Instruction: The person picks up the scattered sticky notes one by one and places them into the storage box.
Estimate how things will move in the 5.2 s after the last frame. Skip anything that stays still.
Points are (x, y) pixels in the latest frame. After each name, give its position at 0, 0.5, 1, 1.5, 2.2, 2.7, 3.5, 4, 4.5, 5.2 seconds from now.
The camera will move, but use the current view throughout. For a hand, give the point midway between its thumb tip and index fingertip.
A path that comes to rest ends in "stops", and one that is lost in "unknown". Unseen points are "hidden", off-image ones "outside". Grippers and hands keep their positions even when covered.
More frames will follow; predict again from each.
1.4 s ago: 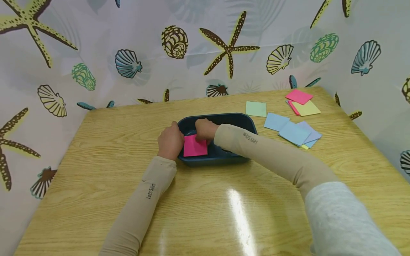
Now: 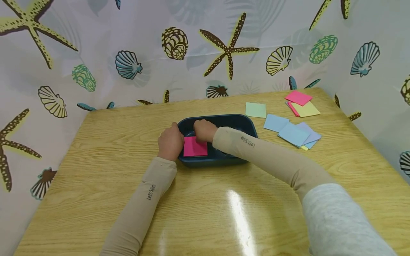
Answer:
light blue sticky note: (275, 123) (275, 123) (275, 123) (275, 123) (274, 122) (276, 121) (271, 103) (241, 96) (209, 122) (195, 140)
right hand: (199, 138) (197, 132) (239, 95) (268, 106) (271, 121) (271, 114) (267, 94) (246, 88) (217, 113) (204, 130)

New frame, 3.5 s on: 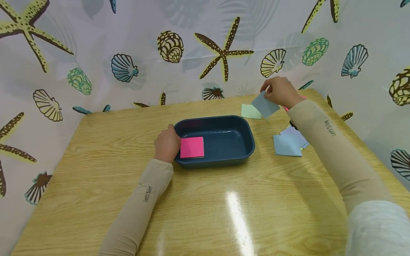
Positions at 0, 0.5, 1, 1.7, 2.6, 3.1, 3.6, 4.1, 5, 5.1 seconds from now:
light blue sticky note: (265, 105) (236, 98) (205, 124) (191, 142) (191, 145) (191, 147) (187, 147) (186, 148) (191, 147) (191, 147)
right hand: (262, 95) (241, 90) (213, 115) (201, 132) (199, 136) (202, 137) (191, 146) (190, 147) (228, 108) (245, 107)

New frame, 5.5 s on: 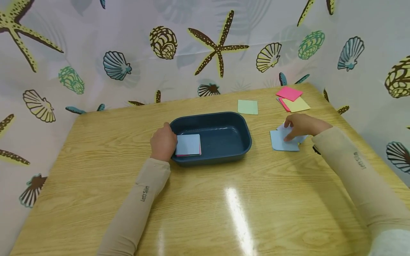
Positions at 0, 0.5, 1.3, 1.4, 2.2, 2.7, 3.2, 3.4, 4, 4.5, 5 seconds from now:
light blue sticky note: (284, 141) (283, 140) (267, 118) (256, 114) (191, 138) (187, 141) (187, 143) stops
right hand: (281, 132) (285, 134) (267, 109) (257, 105) (197, 128) (193, 132) (193, 135) stops

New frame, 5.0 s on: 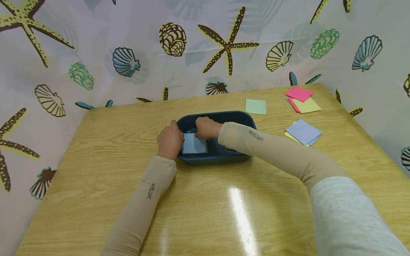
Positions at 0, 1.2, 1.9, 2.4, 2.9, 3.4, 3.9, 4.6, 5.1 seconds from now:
lavender sticky note: (303, 132) (304, 133) (301, 129) (301, 128) (291, 116) (246, 108) (209, 125) (190, 141) (189, 143)
right hand: (200, 136) (296, 124) (294, 126) (293, 125) (285, 118) (242, 109) (206, 127) (192, 142) (191, 144)

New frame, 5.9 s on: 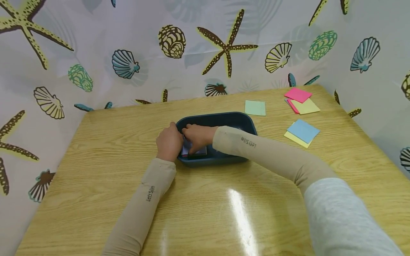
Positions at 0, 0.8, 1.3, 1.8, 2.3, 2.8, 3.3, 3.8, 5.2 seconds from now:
sky blue sticky note: (304, 131) (304, 131) (304, 131) (303, 131) (298, 130) (296, 129) (290, 117) (234, 116) (190, 144)
right hand: (190, 146) (194, 132) (254, 107) (295, 125) (293, 130) (291, 129) (287, 121) (235, 120) (193, 144)

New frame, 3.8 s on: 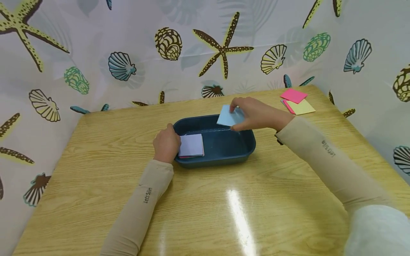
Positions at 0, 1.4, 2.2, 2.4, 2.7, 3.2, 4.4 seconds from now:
sky blue sticky note: (230, 117) (187, 145) (188, 146) (185, 148) (184, 150) (184, 150) (190, 145)
right hand: (232, 121) (191, 145) (192, 147) (188, 147) (185, 147) (185, 147) (285, 131)

